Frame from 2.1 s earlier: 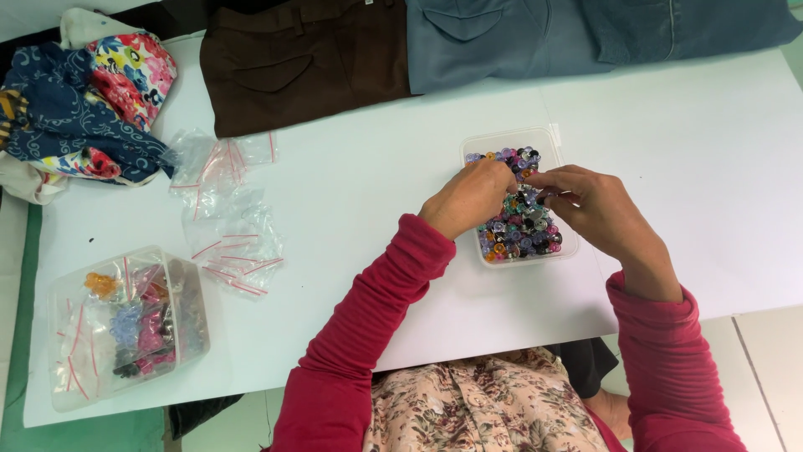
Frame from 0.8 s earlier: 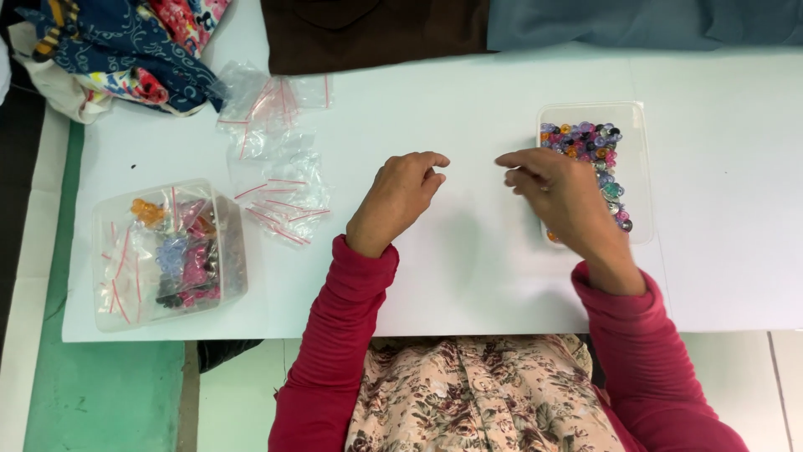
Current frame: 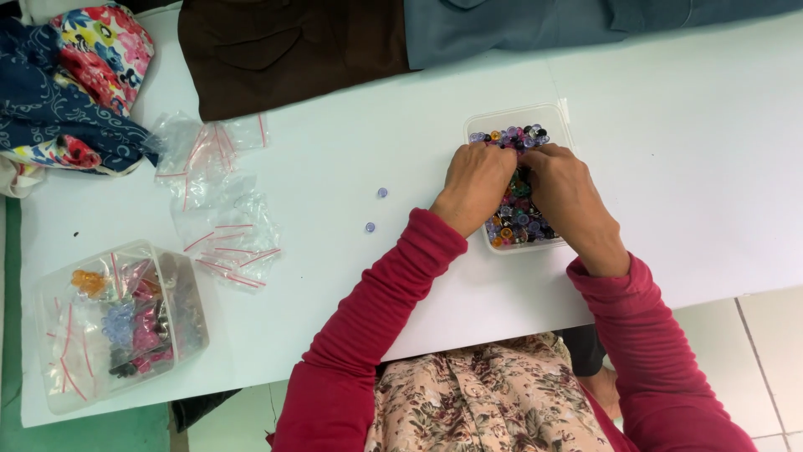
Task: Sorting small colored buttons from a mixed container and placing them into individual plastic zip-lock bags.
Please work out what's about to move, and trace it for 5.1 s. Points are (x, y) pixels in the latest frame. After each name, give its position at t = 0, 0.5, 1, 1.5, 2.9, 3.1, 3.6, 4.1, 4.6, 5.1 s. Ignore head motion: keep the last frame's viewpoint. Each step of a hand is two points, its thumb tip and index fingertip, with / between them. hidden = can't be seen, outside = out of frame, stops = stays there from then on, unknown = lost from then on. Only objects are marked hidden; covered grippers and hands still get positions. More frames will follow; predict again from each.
left hand: (496, 171)/(494, 180) (478, 179)/(497, 150) (372, 217)/(378, 194) (466, 176)/(483, 171) (483, 176)/(483, 180) (450, 190)/(450, 186) (363, 209)/(365, 192) (503, 157)/(502, 157) (503, 157)/(500, 163) (501, 189)/(496, 186)
right hand: (534, 173)/(520, 165) (516, 182)/(502, 163) (404, 208)/(390, 198) (520, 165)/(508, 155) (516, 177)/(514, 168) (485, 185)/(482, 173) (393, 207)/(387, 196) (536, 136)/(518, 125) (531, 164)/(515, 162) (525, 187)/(505, 175)

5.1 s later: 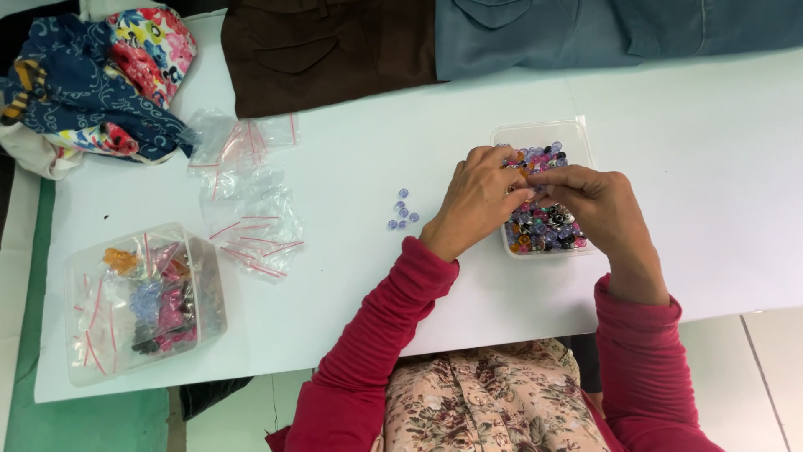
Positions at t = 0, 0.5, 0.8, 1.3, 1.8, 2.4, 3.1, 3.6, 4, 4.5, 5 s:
left hand: (527, 192)/(521, 191) (389, 199)/(387, 196) (391, 199)/(387, 196) (395, 199)/(391, 196) (396, 199)/(392, 196) (438, 188)/(440, 184) (506, 218)/(513, 226) (427, 208)/(428, 202) (380, 213)/(383, 203) (254, 238)/(254, 229) (240, 227)/(243, 223)
right hand: (550, 192)/(532, 179) (412, 193)/(389, 190) (408, 192)/(387, 189) (406, 194)/(388, 191) (405, 194)/(387, 189) (461, 182)/(441, 176) (538, 223)/(537, 226) (446, 213)/(436, 203) (404, 208)/(393, 196) (280, 199)/(265, 187) (248, 174)/(246, 172)

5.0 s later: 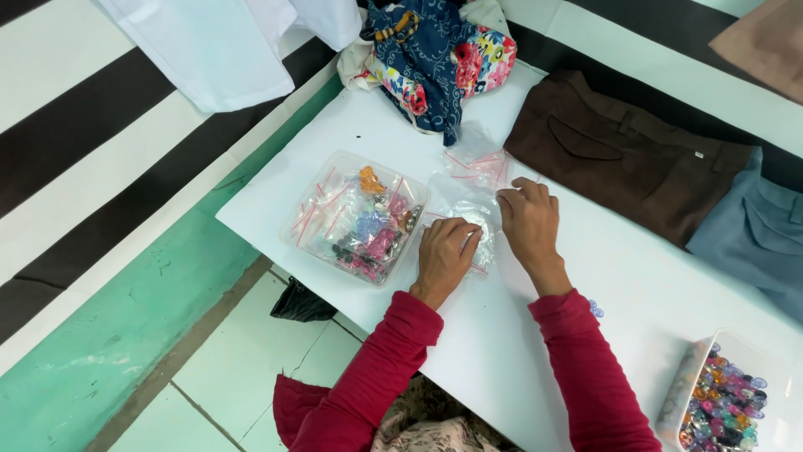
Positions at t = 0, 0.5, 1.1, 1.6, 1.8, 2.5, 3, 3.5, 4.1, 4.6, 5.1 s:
small clear zip-lock bag with red seal: hidden (543, 259) (636, 295) (636, 303) (625, 303) (585, 276) (587, 292) (586, 265) (577, 277) (584, 291) (582, 266)
left hand: (479, 233)/(478, 230) (539, 248)/(540, 250) (640, 301)/(641, 300) (643, 335)/(665, 279) (638, 337)/(662, 292) (610, 303)/(606, 268) (604, 321)/(606, 284) (607, 296)/(612, 251) (597, 307)/(596, 267) (600, 319)/(601, 280) (600, 294)/(603, 251)
right hand: (504, 199)/(503, 196) (561, 298)/(557, 292) (655, 320)/(665, 306) (643, 320)/(650, 322) (631, 322)/(639, 326) (607, 318)/(601, 306) (635, 310)/(634, 298) (602, 307)/(598, 293) (589, 308)/(587, 300) (626, 299)/(625, 287) (601, 327)/(596, 309)

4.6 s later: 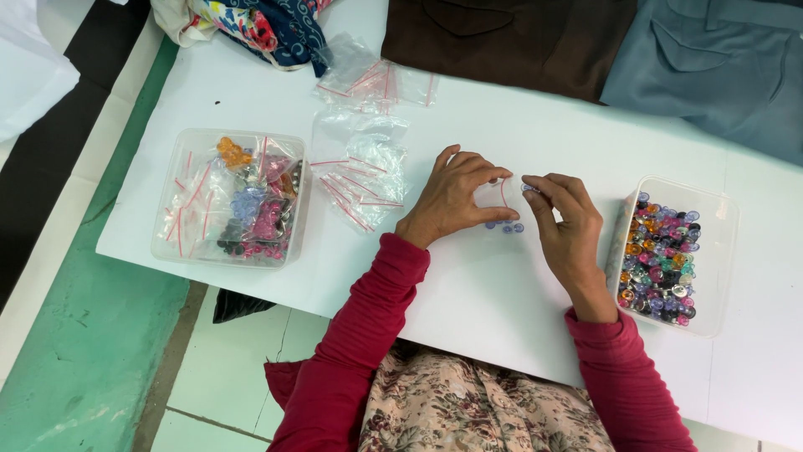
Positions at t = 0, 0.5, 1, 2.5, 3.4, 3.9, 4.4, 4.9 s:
small clear zip-lock bag with red seal: (494, 193) (478, 170) (496, 200) (488, 186) (505, 212) (505, 210) (533, 196) (543, 191)
left hand: (515, 218)/(509, 175) (504, 195)/(495, 145) (517, 224)/(513, 180) (509, 211)/(505, 163) (525, 240)/(528, 189) (508, 197)/(534, 190) (506, 182)/(527, 176) (516, 207)/(525, 192)
right hand: (533, 189)/(529, 177) (522, 224)/(513, 207) (539, 205)/(532, 191) (530, 203)/(528, 189) (547, 210)/(547, 195) (528, 215)/(537, 185) (537, 203)/(540, 202) (544, 200)/(544, 199)

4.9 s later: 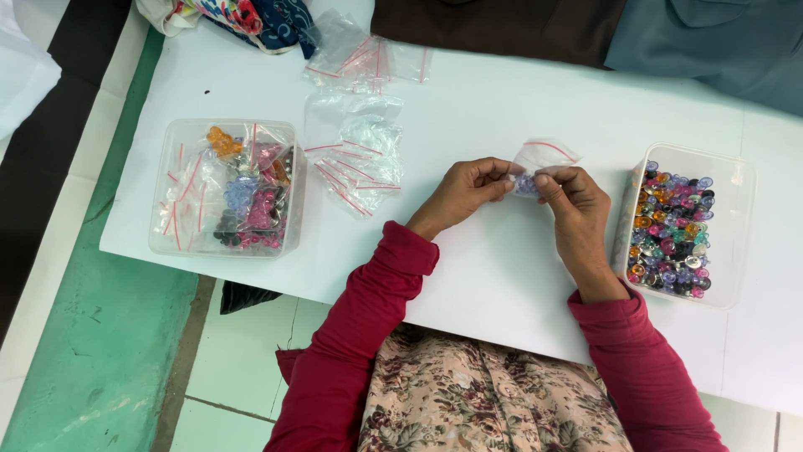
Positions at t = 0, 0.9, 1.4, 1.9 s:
small clear zip-lock bag with red seal: (540, 167) (519, 164) (523, 172) (530, 172)
left hand: (512, 186)/(521, 169) (519, 181)/(515, 182) (518, 183)/(519, 176) (526, 200)/(517, 193)

